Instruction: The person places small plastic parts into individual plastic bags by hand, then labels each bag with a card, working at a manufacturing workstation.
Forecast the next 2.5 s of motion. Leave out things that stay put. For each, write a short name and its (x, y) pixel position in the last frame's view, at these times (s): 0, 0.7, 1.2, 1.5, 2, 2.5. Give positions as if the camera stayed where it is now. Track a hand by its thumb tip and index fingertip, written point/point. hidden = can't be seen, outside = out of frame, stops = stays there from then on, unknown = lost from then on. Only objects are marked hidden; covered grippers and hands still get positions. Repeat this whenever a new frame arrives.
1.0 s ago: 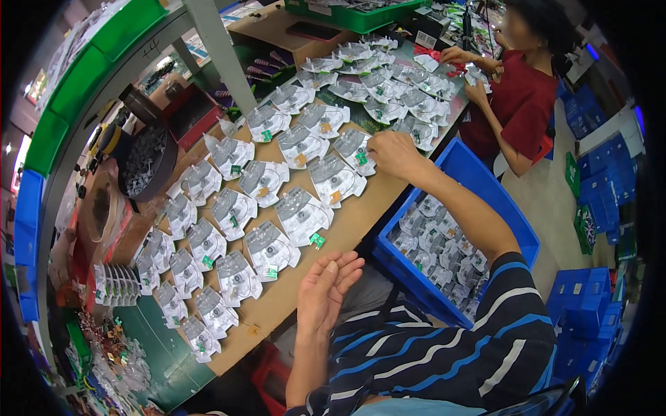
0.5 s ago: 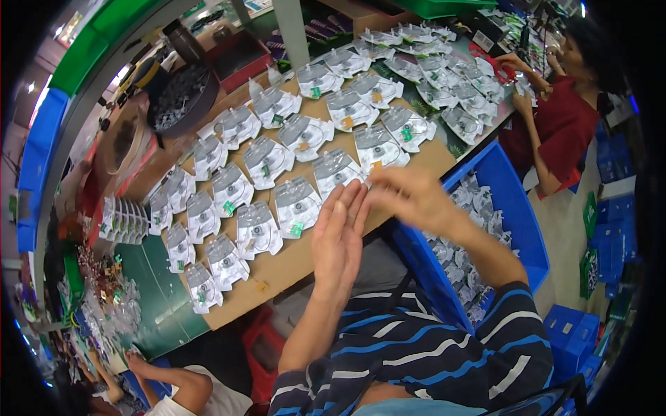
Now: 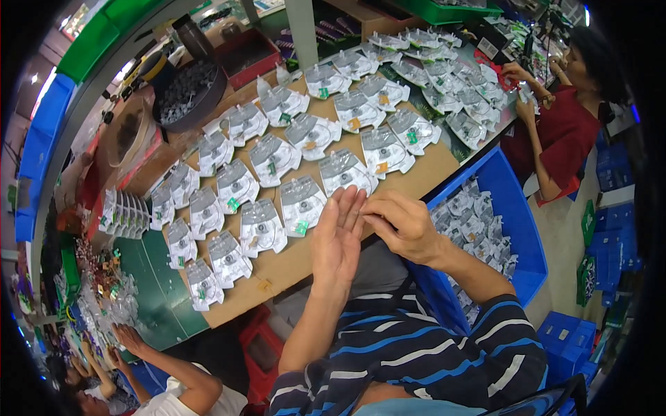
handful of tiny metal parts: (344, 222) (353, 239) (354, 240) (349, 238) (353, 230) hidden
tiny metal part: (359, 213) (390, 97) hidden hidden hidden hidden
tiny metal part: hidden hidden hidden (345, 222) (359, 96) (359, 72)
left hand: (330, 202)/(343, 190) (352, 221)/(364, 210) (347, 217)/(364, 206) (339, 217)/(347, 199) (348, 211)/(360, 197) (374, 256)/(386, 243)
right hand: (371, 213)/(370, 205) (394, 98)/(395, 96) (386, 99)/(392, 98) (356, 230)/(353, 220) (367, 98)/(365, 98) (364, 72)/(363, 72)

